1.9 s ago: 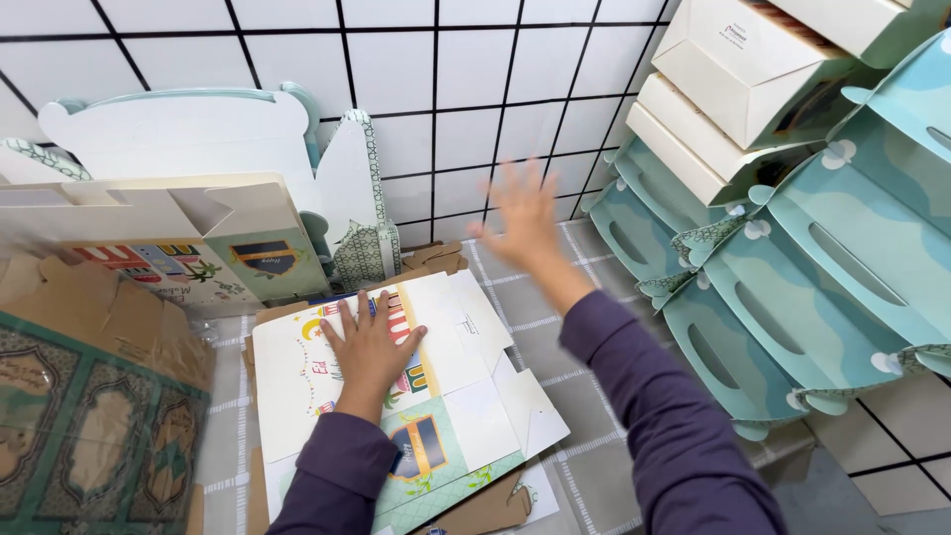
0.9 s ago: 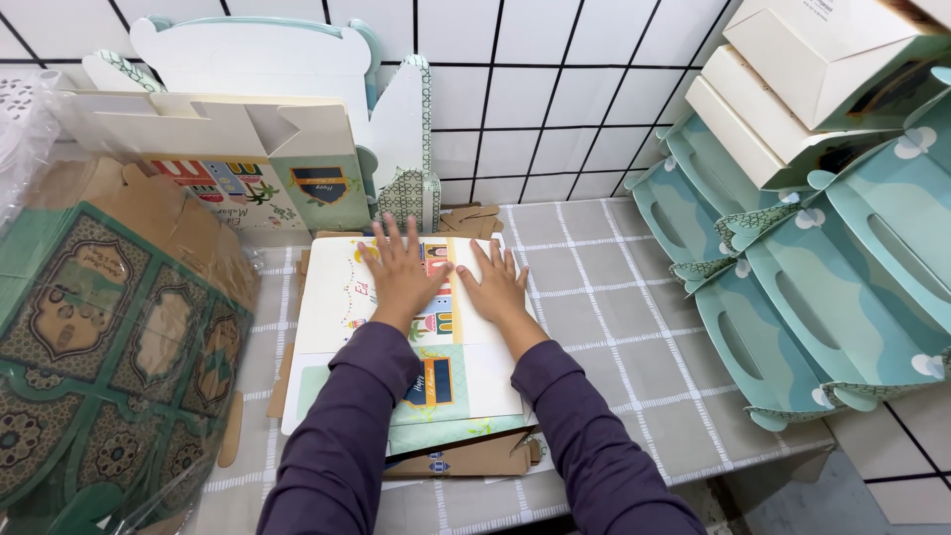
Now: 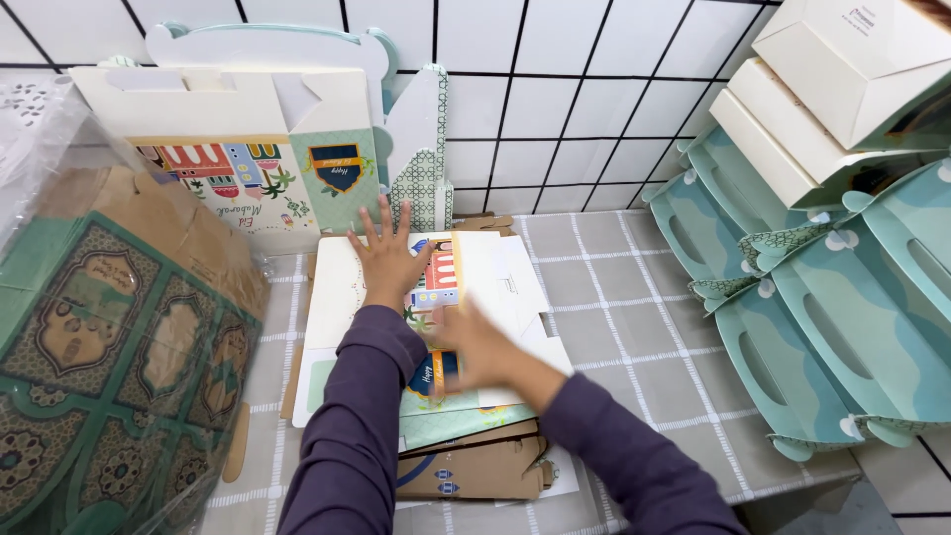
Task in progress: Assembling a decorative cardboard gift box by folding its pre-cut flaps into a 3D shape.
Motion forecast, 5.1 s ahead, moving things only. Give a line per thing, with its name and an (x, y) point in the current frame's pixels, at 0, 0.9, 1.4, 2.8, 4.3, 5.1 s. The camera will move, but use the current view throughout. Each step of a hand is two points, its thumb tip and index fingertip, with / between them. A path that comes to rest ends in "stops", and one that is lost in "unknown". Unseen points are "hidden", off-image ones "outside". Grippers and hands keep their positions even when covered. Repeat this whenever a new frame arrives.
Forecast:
Eid Mubarak printed gift box: (428, 320) (424, 321) (416, 320) (442, 250) (433, 280) (492, 279)
left hand: (433, 243)/(407, 204) (423, 254)/(401, 231) (373, 268)/(338, 243) (330, 258)/(266, 217) (427, 307)/(356, 300) (445, 322)/(397, 226)
right hand: (428, 394)/(415, 332) (415, 451)/(406, 368) (449, 330)/(494, 277) (513, 295)/(574, 254) (551, 292)/(557, 288) (559, 326)/(603, 262)

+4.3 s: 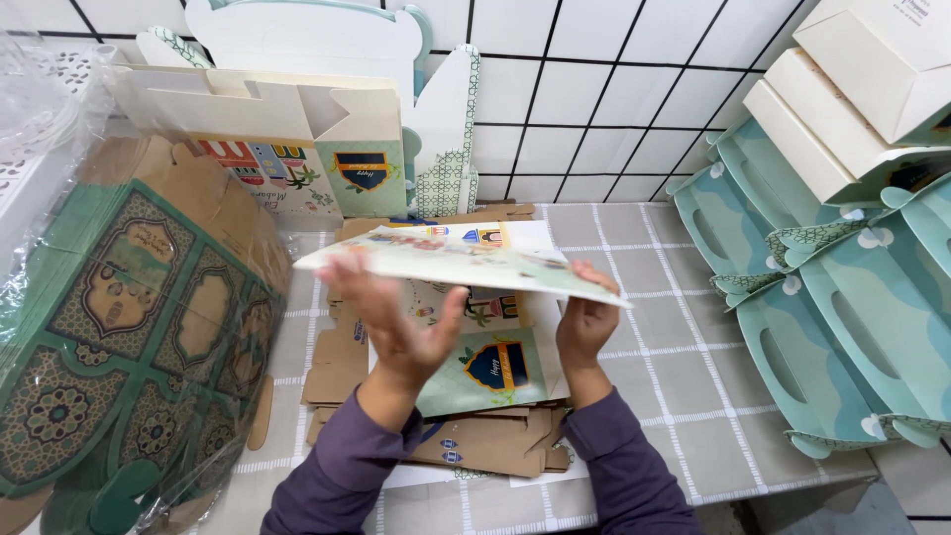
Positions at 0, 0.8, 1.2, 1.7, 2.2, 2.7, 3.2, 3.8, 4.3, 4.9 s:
Eid Mubarak printed gift box: (461, 265) (520, 266) (522, 268) (519, 288) (505, 282) (520, 288) (517, 305) (515, 307) (527, 295) (498, 285)
left hand: (456, 290)/(391, 279) (476, 306)/(430, 208) (431, 300)/(461, 234) (428, 346)/(469, 273) (455, 289)/(444, 225) (485, 284)/(467, 244) (499, 319)/(488, 285) (500, 321)/(486, 290) (450, 259)/(437, 237) (412, 244)/(401, 224)
right hand: (576, 282)/(581, 278) (583, 316)/(630, 253) (614, 342)/(634, 255) (619, 272)/(581, 244) (564, 287)/(583, 242) (583, 299)/(585, 253) (585, 327)/(583, 279) (584, 319)/(581, 284) (638, 266)/(619, 259) (580, 279)/(567, 254)

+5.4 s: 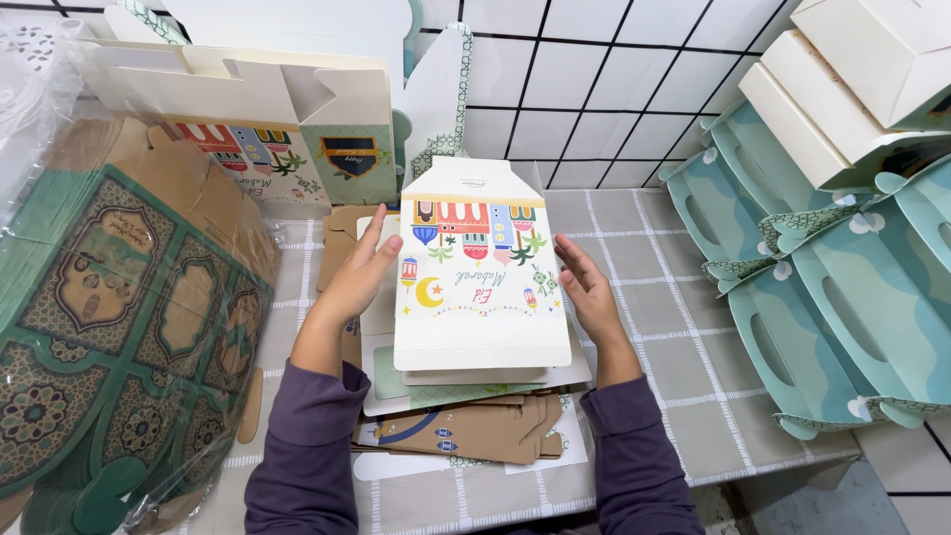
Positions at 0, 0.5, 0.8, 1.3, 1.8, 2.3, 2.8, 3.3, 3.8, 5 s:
Eid Mubarak printed gift box: (478, 272) (484, 272) (481, 272) (467, 273) (468, 272) (471, 271) (484, 262) (485, 257) (491, 241) (525, 195)
left hand: (399, 236)/(383, 210) (395, 235)/(378, 207) (388, 230)/(373, 205) (382, 223)/(367, 203) (418, 236)/(406, 234) (433, 234)/(422, 248) (432, 242)/(411, 212) (434, 238)/(413, 205) (428, 279)/(400, 187) (473, 269)/(427, 185)
right hand: (562, 272)/(560, 239) (620, 264)/(570, 241) (619, 269)/(572, 232) (623, 269)/(582, 230) (581, 256)/(562, 237) (564, 259)/(535, 251) (572, 265)/(558, 235) (567, 272)/(561, 235) (556, 288)/(573, 230) (567, 250)/(603, 198)

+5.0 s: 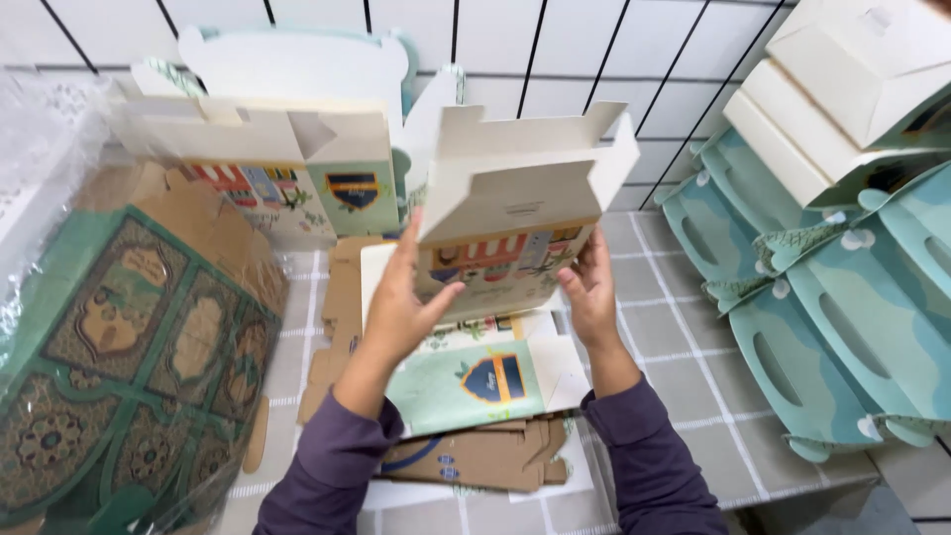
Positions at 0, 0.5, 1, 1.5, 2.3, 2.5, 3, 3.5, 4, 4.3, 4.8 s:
Eid Mubarak printed gift box: (516, 215) (603, 185) (565, 203) (559, 211) (546, 224) (549, 226) (551, 220) (549, 216) (551, 217) (553, 210) (554, 208)
left hand: (466, 288)/(419, 209) (515, 218)/(500, 161) (529, 256)/(465, 170) (463, 278)/(459, 172) (488, 231)/(452, 188) (502, 233)/(466, 182) (493, 229)/(466, 182) (490, 227)/(459, 180) (509, 247)/(446, 179) (453, 227)/(444, 178) (449, 226)/(447, 179)
right hand: (560, 268)/(594, 215) (673, 237)/(666, 188) (641, 237)/(642, 177) (704, 280)/(643, 179) (595, 226)/(627, 181) (590, 225)/(632, 180) (604, 224)/(644, 173) (622, 257)/(662, 164) (599, 242)/(656, 163) (655, 234)/(672, 178) (601, 260)/(668, 180)

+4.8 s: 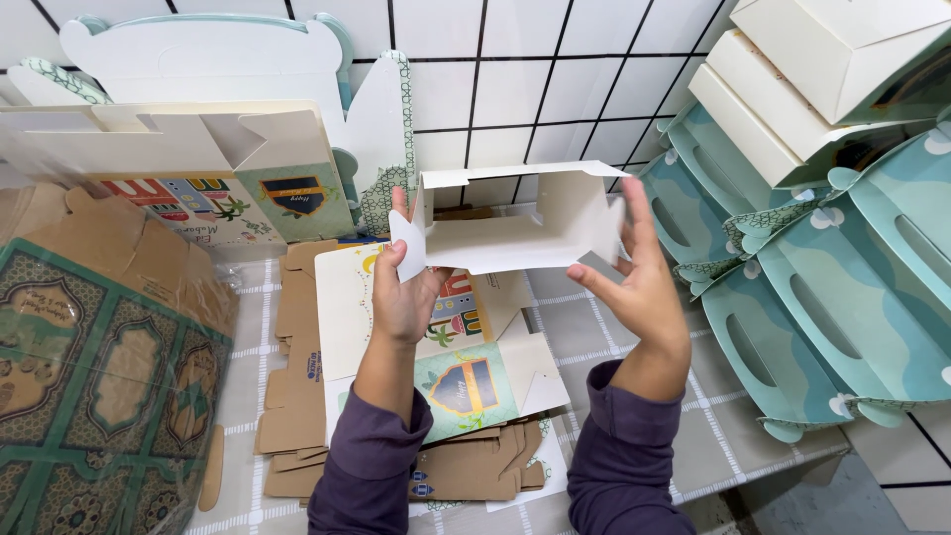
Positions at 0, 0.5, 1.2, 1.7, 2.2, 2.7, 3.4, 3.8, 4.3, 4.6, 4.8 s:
Eid Mubarak printed gift box: (513, 218) (547, 215) (577, 222) (510, 246) (507, 256) (481, 252) (524, 221) (510, 217) (528, 207) (520, 214) (518, 215)
left hand: (402, 244)/(398, 191) (471, 267)/(430, 199) (552, 378)/(495, 228) (519, 296)/(445, 219) (420, 260)/(418, 224) (378, 257)/(370, 209) (425, 256)/(424, 212) (380, 241)/(374, 198) (410, 243)/(406, 200) (453, 241)/(410, 190) (442, 235)/(407, 191)
right hand: (565, 272)/(630, 183) (615, 240)/(664, 199) (669, 256)/(743, 190) (555, 263)/(535, 215) (502, 307)/(492, 264) (539, 360)/(527, 283) (521, 263)/(546, 225) (529, 235)/(581, 186) (540, 214)/(582, 194) (533, 217)/(584, 196) (532, 217)/(592, 183)

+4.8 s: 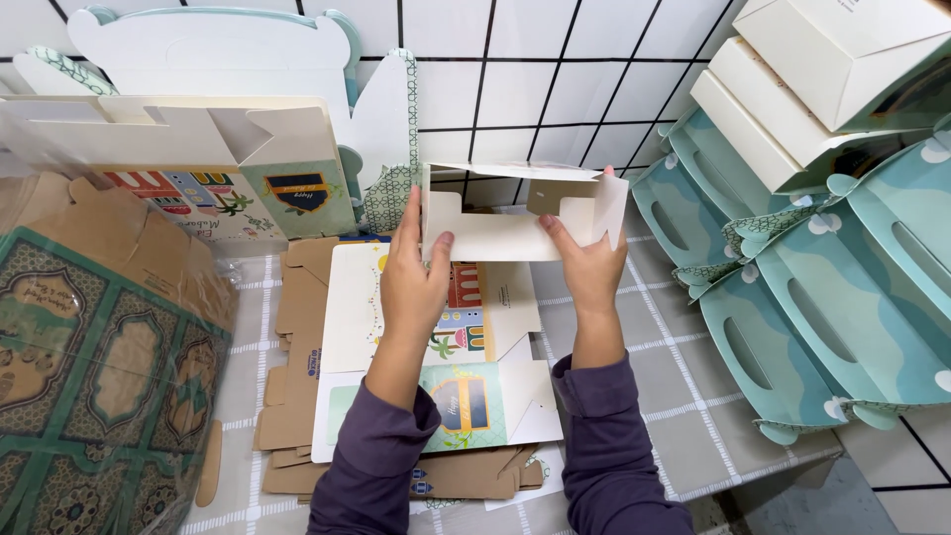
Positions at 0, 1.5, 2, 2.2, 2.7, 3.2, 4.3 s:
Eid Mubarak printed gift box: (520, 213) (512, 229) (504, 227) (500, 227) (491, 227) (463, 238) (461, 243)
left hand: (444, 231)/(410, 187) (464, 263)/(464, 223) (450, 243)/(453, 209) (471, 251)/(438, 196) (469, 248)/(437, 190) (501, 275)/(497, 258) (496, 274)/(510, 279)
right hand: (534, 215)/(593, 183) (580, 209)/(594, 195) (556, 268)/(601, 176) (549, 254)/(593, 177) (554, 245)/(584, 175) (533, 276)/(538, 202) (535, 289)/(532, 215)

